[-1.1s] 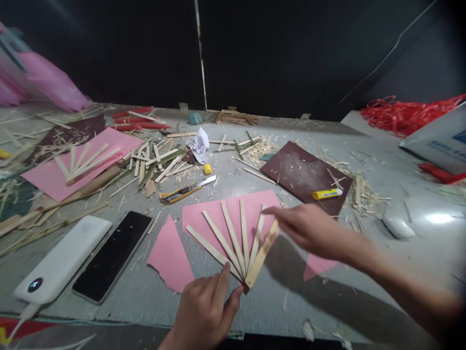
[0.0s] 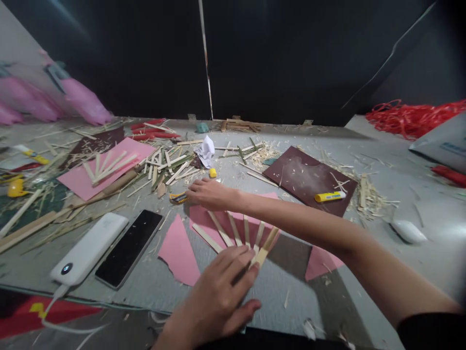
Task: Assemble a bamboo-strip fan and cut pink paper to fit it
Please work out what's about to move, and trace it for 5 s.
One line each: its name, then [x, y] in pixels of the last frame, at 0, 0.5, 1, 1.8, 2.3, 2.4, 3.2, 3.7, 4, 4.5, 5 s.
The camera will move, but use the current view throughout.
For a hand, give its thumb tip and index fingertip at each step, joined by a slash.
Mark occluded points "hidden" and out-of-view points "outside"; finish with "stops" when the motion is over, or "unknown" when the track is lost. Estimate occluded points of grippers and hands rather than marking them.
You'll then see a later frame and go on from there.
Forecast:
bamboo-strip fan frame with six ribs: [240, 236] [239, 237] [240, 240] [240, 238] [241, 239] [240, 240] [241, 238] [238, 222] [237, 218] [237, 204] [235, 198]
yellow and black utility knife: [183, 197] [219, 180] [336, 226] [333, 234] [335, 224] [335, 222] [293, 232] [263, 279] [261, 295] [261, 308] [288, 291]
left hand: [256, 296]/[260, 270] [252, 287]/[266, 271] [243, 282]/[264, 271] [244, 281]/[265, 271] [243, 281]/[264, 271] [242, 281]/[263, 270] [246, 275]/[262, 266] [239, 255]/[259, 250] [236, 248]/[253, 245] [239, 227]/[254, 224] [223, 260]/[235, 251]
right hand: [197, 200]/[192, 198] [230, 188]/[212, 168] [340, 220]/[348, 218] [342, 238]/[343, 232] [338, 237]/[343, 230] [336, 239]/[345, 238] [289, 243]/[294, 244] [268, 286]/[262, 280] [266, 297]/[262, 291] [268, 311]/[263, 302] [286, 286]/[276, 289]

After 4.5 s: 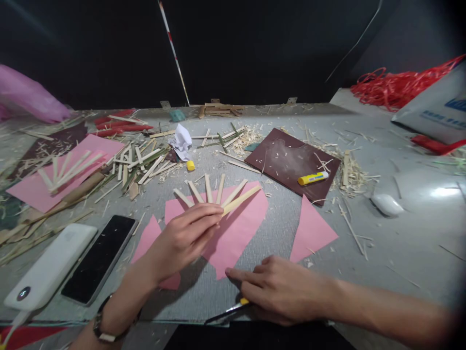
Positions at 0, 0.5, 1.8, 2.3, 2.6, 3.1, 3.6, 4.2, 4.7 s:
yellow and black utility knife: [241, 304] [267, 286] [222, 240] [221, 242] [221, 242] [222, 241] [225, 239] [230, 238] [235, 237]
left hand: [213, 225]/[228, 220] [196, 263]/[211, 251] [220, 330]/[216, 259] [220, 330]/[216, 260] [220, 331]/[216, 259] [221, 330]/[216, 260] [220, 328]/[216, 259] stops
right hand: [250, 305]/[245, 295] [266, 279]/[256, 282] [228, 240]/[230, 239] [226, 242]/[228, 241] [226, 241]/[226, 241] [229, 240]/[226, 240] [233, 237]/[227, 238] [239, 236]/[236, 237] [245, 234]/[242, 236]

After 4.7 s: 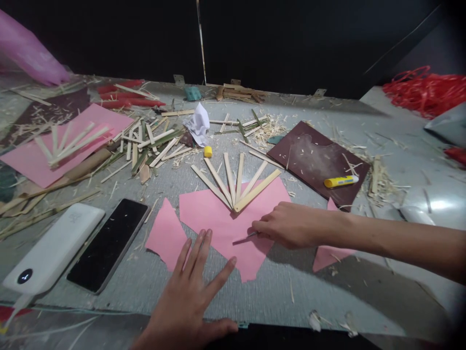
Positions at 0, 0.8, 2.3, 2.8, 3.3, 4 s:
yellow and black utility knife: [255, 235] [265, 233] [285, 241] [291, 246] [295, 249] [299, 253]
left hand: [239, 326]/[239, 259] [238, 319]/[240, 259] [233, 310]/[239, 261] [233, 309]/[239, 259] [232, 308]/[239, 260] [231, 304]/[240, 260]
right hand: [267, 234]/[263, 235] [280, 234]/[275, 237] [290, 247]/[290, 247] [293, 250]/[297, 253] [296, 254]/[301, 258] [302, 258]/[307, 265]

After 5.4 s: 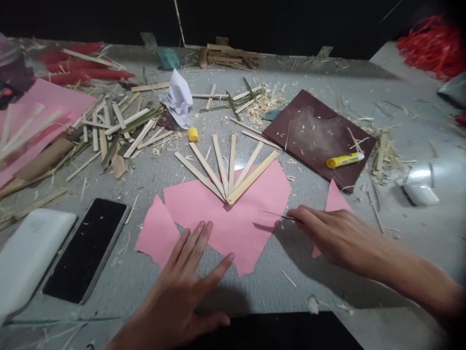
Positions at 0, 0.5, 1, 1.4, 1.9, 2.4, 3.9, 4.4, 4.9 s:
yellow and black utility knife: [293, 219] [254, 229] [242, 237] [240, 236] [243, 236] [282, 217] [285, 237] [297, 229] [277, 223]
left hand: [230, 314]/[237, 258] [230, 318]/[236, 257] [230, 321]/[233, 258] [232, 326]/[234, 257] [231, 325]/[233, 258] [230, 315]/[233, 255] [245, 250]/[263, 234] [247, 260]/[258, 245] [248, 298]/[258, 255]
right hand: [305, 227]/[292, 225] [271, 230]/[260, 235] [254, 238]/[241, 237] [254, 237]/[241, 238] [254, 236]/[242, 236] [282, 228]/[279, 230] [306, 243]/[283, 238] [318, 234]/[299, 234] [299, 224]/[281, 229]

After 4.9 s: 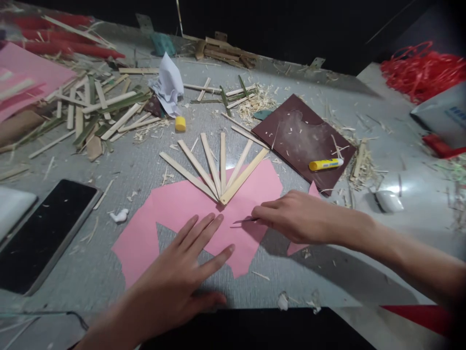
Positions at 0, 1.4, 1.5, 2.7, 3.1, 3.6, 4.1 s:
yellow and black utility knife: [256, 219] [252, 228] [252, 228] [255, 228] [286, 204] [270, 225] [260, 214]
left hand: [220, 293]/[234, 250] [223, 298]/[234, 250] [223, 298]/[234, 250] [221, 297]/[234, 251] [223, 294]/[234, 251] [239, 290]/[242, 249] [236, 286]/[241, 247]
right hand: [277, 221]/[260, 225] [277, 233]/[253, 229] [277, 233]/[254, 230] [280, 232]/[256, 228] [292, 209]/[285, 210] [281, 233]/[273, 236] [267, 221]/[266, 226]

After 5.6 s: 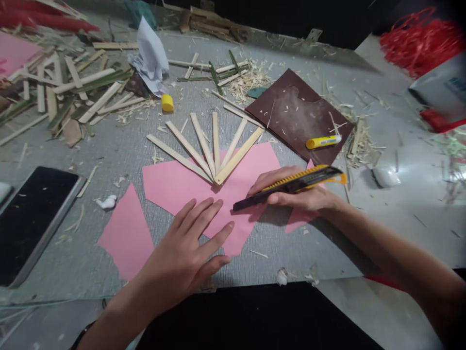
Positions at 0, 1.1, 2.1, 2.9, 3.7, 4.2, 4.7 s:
yellow and black utility knife: [291, 186] [280, 176] [291, 183] [294, 183] [299, 184] [301, 186] [305, 188]
right hand: [264, 205]/[250, 193] [257, 200]/[248, 195] [266, 208]/[260, 199] [270, 209]/[262, 199] [274, 209]/[270, 199] [275, 209]/[272, 201] [278, 212]/[274, 203]

